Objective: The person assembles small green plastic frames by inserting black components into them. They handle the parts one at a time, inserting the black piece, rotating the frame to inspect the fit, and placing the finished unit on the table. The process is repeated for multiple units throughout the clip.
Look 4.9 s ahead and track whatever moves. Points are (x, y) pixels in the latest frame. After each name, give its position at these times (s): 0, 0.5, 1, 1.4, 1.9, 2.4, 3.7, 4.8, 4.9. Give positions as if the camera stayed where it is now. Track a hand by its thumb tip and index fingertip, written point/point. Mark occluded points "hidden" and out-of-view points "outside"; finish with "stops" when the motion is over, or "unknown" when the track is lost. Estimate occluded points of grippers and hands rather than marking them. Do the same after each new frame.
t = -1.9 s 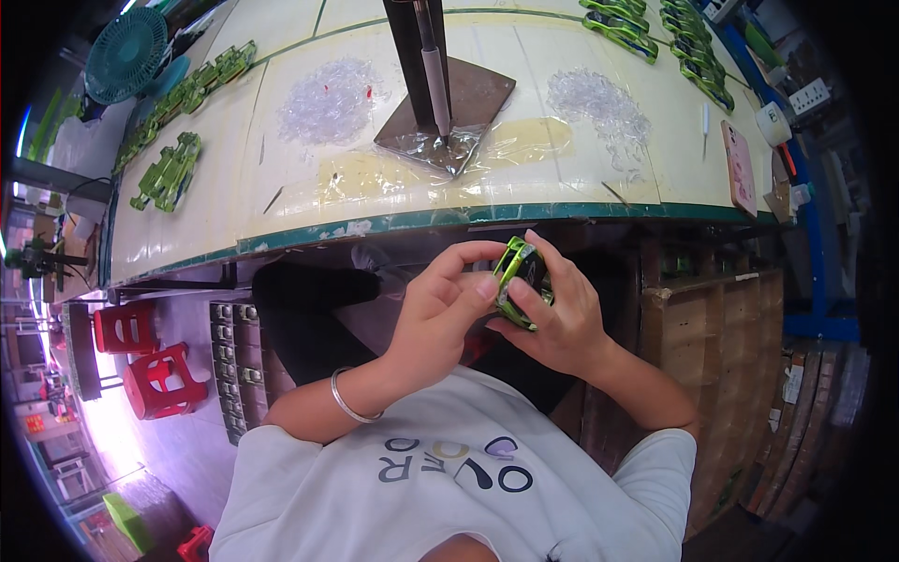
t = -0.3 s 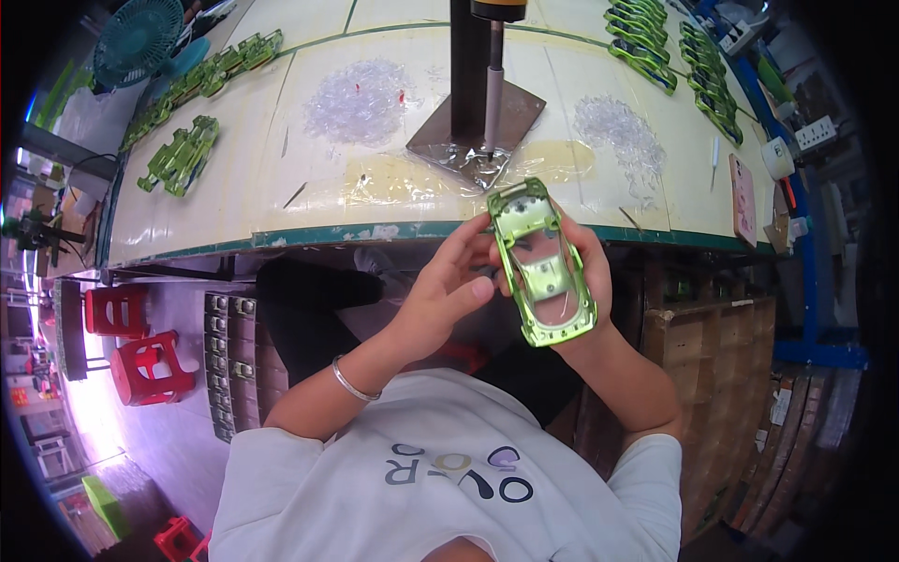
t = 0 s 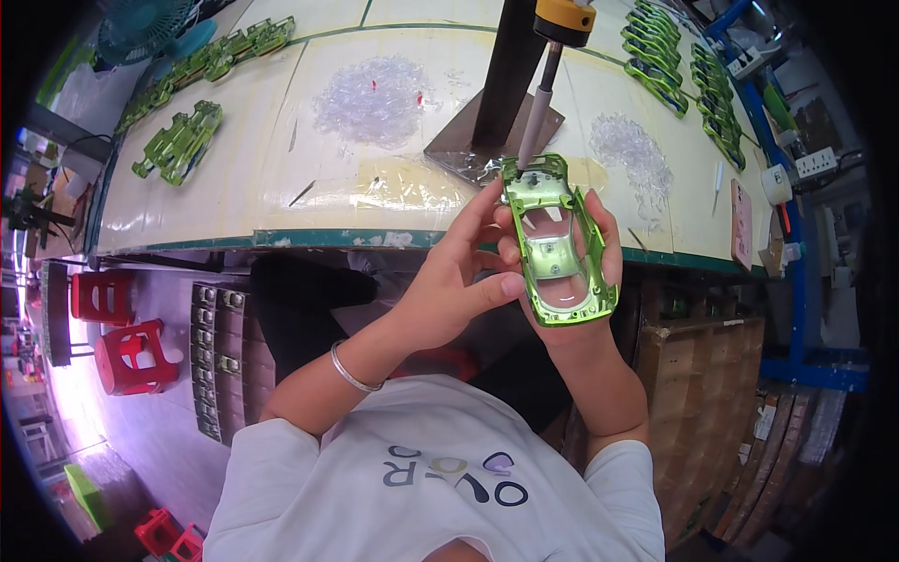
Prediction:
green toy car shell: (556, 242) (568, 242) (577, 243) (576, 241) (552, 241) (556, 236) (557, 240) (642, 94) (642, 92)
left hand: (528, 286)/(501, 182) (535, 286)/(507, 178) (544, 287)/(515, 182) (546, 289)/(516, 183) (534, 315)/(486, 191) (538, 342)/(480, 195) (531, 340)/(482, 203) (326, 177)/(323, 172) (326, 177)/(323, 173)
right hand: (586, 197)/(530, 189) (608, 197)/(536, 182) (617, 201)/(548, 184) (616, 203)/(551, 185) (593, 199)/(529, 185) (590, 191)/(532, 189) (590, 193)/(525, 192) (638, 94)/(653, 76) (636, 93)/(651, 75)

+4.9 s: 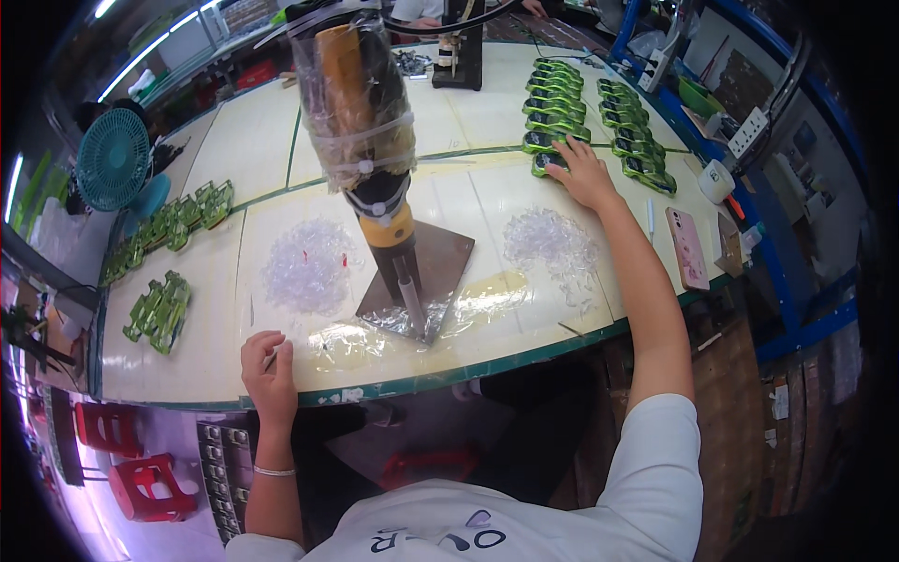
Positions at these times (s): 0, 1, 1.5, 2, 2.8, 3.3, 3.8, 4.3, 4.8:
green toy car shell: (555, 164) (561, 147) stops
green toy car shell: (171, 316) (167, 326) (277, 396) (474, 428) (507, 414) (498, 416) (494, 429) (496, 430) (485, 419)
left hand: (285, 345)/(282, 341) (206, 293)/(188, 283) (273, 412)/(284, 406) (285, 327)/(287, 317) (279, 313)/(278, 314) (349, 405)/(351, 387) (468, 462)/(475, 435) (468, 460)/(479, 435) (463, 445)/(464, 411)
right hand: (549, 168)/(559, 142) (627, 214)/(628, 192) (403, 477)/(394, 404) (474, 446)/(458, 397) (503, 433)/(486, 381) (492, 458)/(494, 382) (492, 460)/(495, 393) (493, 454)/(500, 395) (488, 450)/(495, 387)

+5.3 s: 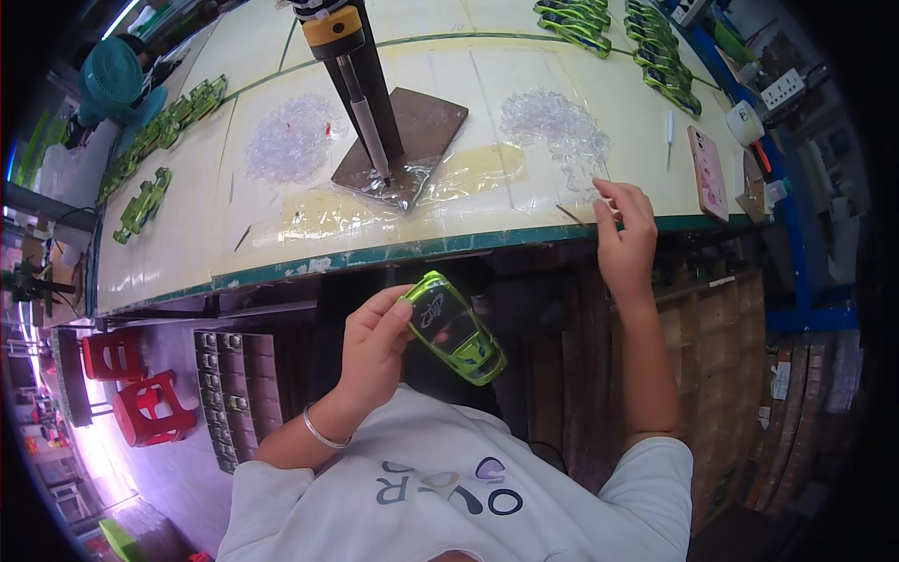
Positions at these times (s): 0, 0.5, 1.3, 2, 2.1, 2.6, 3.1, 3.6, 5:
green toy car shell: (452, 329) (449, 334) (488, 339) (489, 333) (489, 332) (480, 319) (485, 317) (485, 317) (455, 251)
left hand: (407, 303)/(428, 289) (413, 312)/(433, 299) (473, 325)/(487, 310) (480, 326)/(489, 304) (479, 327)/(489, 303) (459, 309)/(474, 286) (448, 312)/(471, 289) (458, 320)/(476, 291) (422, 299)/(420, 190)
right hand: (599, 204)/(599, 185) (622, 189)/(615, 185) (547, 272)/(533, 261) (522, 306)/(513, 294) (520, 307)/(512, 292) (467, 366)/(493, 275) (480, 349)/(491, 271) (478, 347)/(485, 278) (485, 191)/(416, 195)

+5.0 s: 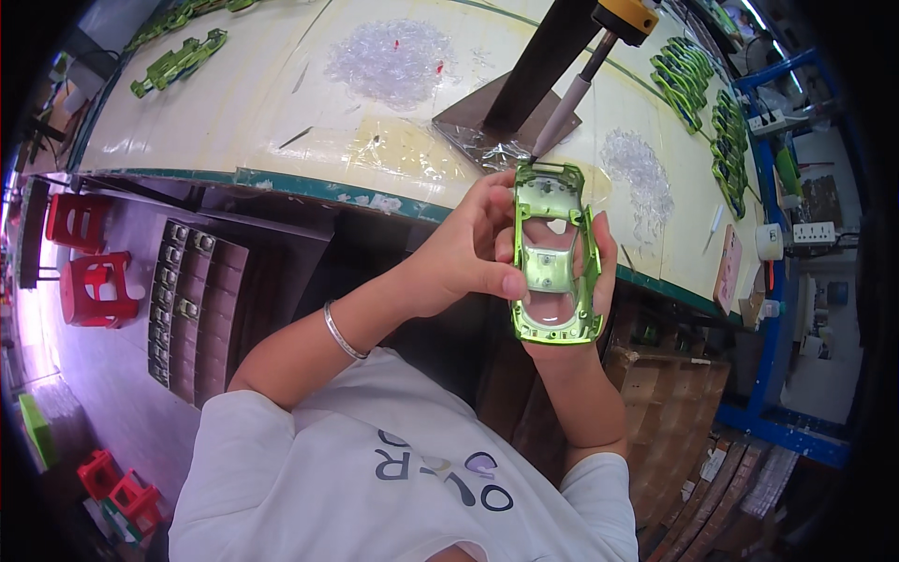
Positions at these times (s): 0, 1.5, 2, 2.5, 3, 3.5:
green toy car shell: (553, 253) (561, 241) (548, 231) (556, 221) (557, 216) (558, 214)
left hand: (532, 292)/(524, 176) (596, 264)/(546, 169) (545, 317)/(498, 174) (549, 346)/(502, 166) stops
right hand: (601, 212)/(532, 182) (639, 211)/(570, 178) (607, 199)/(552, 203) (611, 188)/(548, 187) stops

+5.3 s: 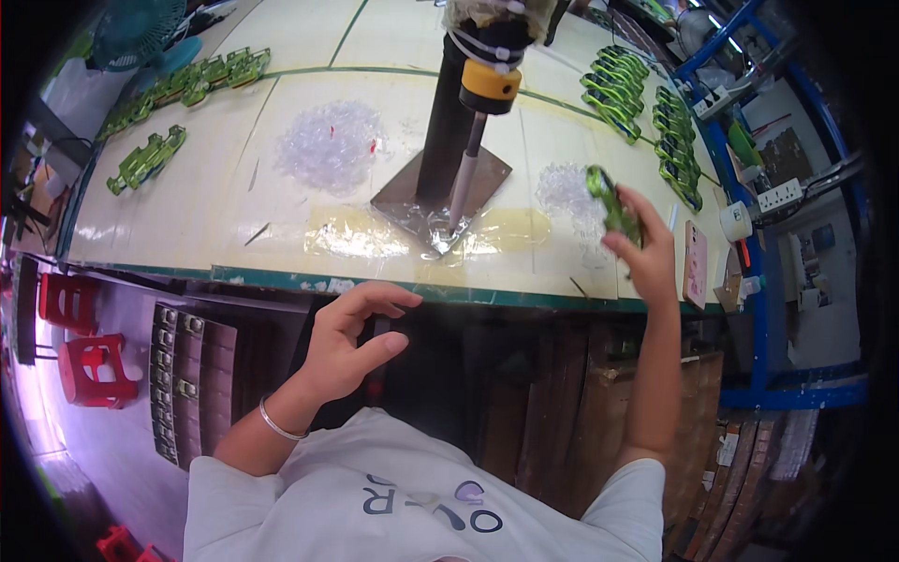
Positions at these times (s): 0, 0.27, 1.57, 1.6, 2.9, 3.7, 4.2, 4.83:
green toy car shell: (615, 208) (608, 146) (614, 143) stops
green toy car shell: (155, 162) (155, 162) (490, 346) (496, 346) (485, 346) (465, 368) (464, 361) (452, 363)
left hand: (409, 341)/(412, 294) (360, 282)/(363, 253) (342, 256)/(341, 247) (317, 219)/(315, 204) (398, 361)/(401, 339) (472, 417)/(484, 381) (455, 397)/(479, 364) (443, 360)/(452, 348)
right hand: (603, 239)/(619, 192) (613, 163)/(619, 135) (470, 401)/(458, 319) (481, 397)/(468, 320) (483, 398)/(501, 322) (480, 413)/(492, 345) (480, 409)/(492, 340) (469, 402)/(486, 342)

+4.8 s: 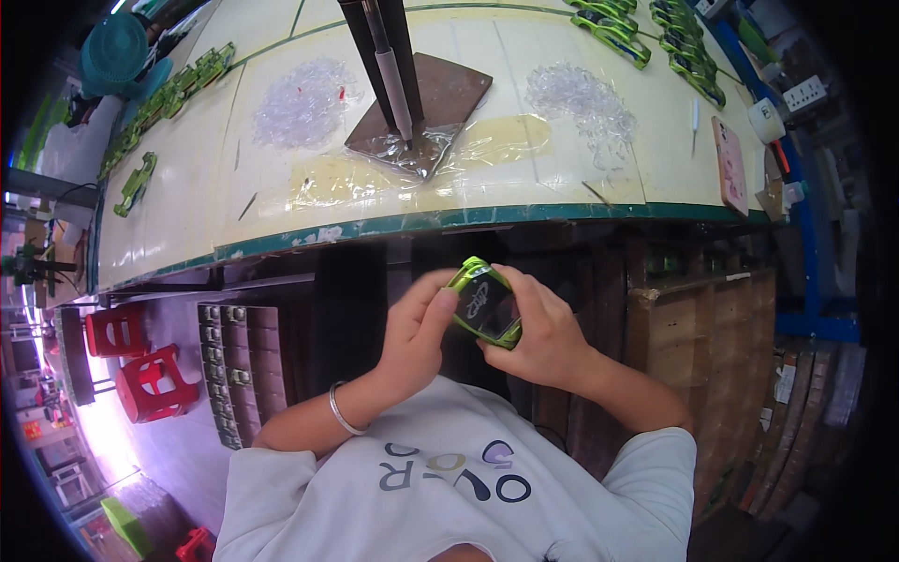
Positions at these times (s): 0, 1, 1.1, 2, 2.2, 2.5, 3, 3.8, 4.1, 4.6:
green toy car shell: (486, 302) (466, 320) (468, 321) (501, 326) (505, 326) (506, 325) (499, 324) (503, 306) (499, 320) (488, 248)
left hand: (448, 295)/(460, 281) (432, 283)/(461, 297) (434, 283)/(464, 297) (489, 301)/(510, 310) (499, 303)/(509, 316) (503, 307)/(502, 320) (487, 301)/(505, 309) (495, 334)/(485, 266) (494, 357)/(494, 281) (467, 296)/(445, 184)
right hand: (491, 341)/(497, 269) (572, 238)/(565, 216) (560, 251)/(550, 233) (561, 276)/(550, 259) (545, 297)/(536, 280) (541, 304)/(532, 282) (516, 326)/(521, 275) (484, 349)/(492, 318) (490, 370)/(500, 318) (508, 191)/(442, 194)

